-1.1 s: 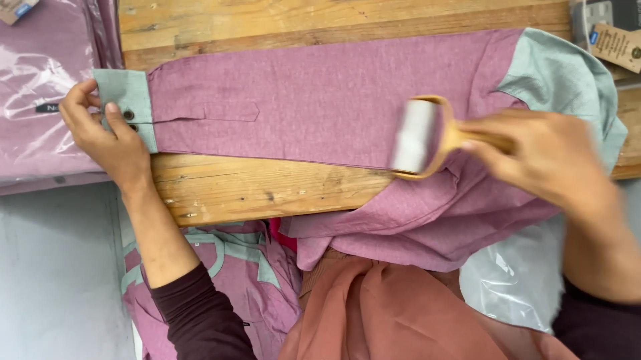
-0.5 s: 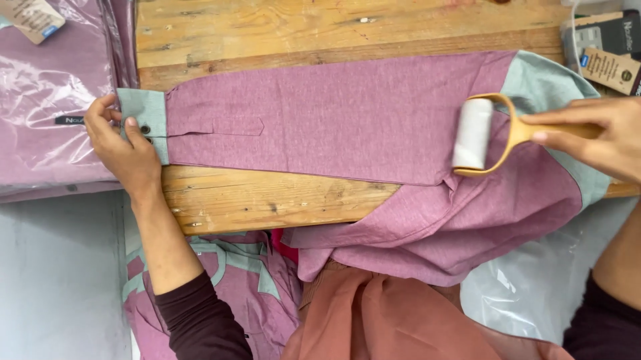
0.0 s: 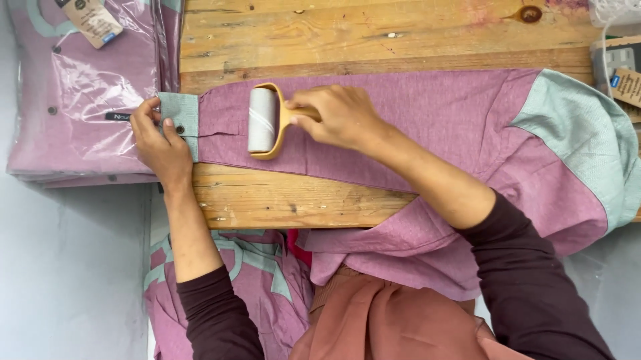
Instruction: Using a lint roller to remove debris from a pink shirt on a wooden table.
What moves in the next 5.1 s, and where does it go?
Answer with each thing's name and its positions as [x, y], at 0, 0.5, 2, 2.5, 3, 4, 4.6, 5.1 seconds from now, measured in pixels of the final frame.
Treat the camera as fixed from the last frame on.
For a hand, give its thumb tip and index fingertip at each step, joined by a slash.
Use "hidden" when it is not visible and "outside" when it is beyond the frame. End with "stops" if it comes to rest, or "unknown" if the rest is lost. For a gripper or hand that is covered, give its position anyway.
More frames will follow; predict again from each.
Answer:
lint roller with yellow handle: [274, 120] [472, 103] [403, 77] [337, 148] [368, 146] [377, 99] [341, 150] [436, 159]
right hand: [298, 123]/[299, 118] [502, 100]/[498, 85] [435, 86]/[433, 68] [364, 146]/[354, 142] [400, 150]/[390, 138] [404, 99]/[395, 85] [373, 154]/[360, 140] [466, 171]/[453, 147]

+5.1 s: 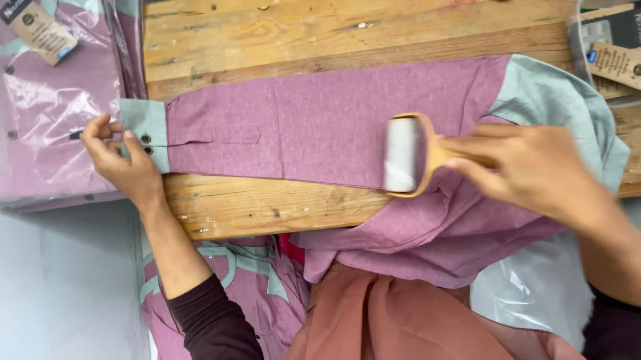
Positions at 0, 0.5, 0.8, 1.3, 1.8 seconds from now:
lint roller with yellow handle: [417, 154] [242, 154] [446, 139] [265, 81] [516, 96]
left hand: [125, 138]/[109, 118] [124, 133]/[109, 115] [120, 132]/[106, 116] [126, 131]/[119, 118] [150, 120]/[154, 113]
right hand: [447, 165]/[432, 141] [268, 151]/[255, 140] [483, 143]/[468, 120] [296, 78]/[283, 68] [558, 100]/[550, 78]

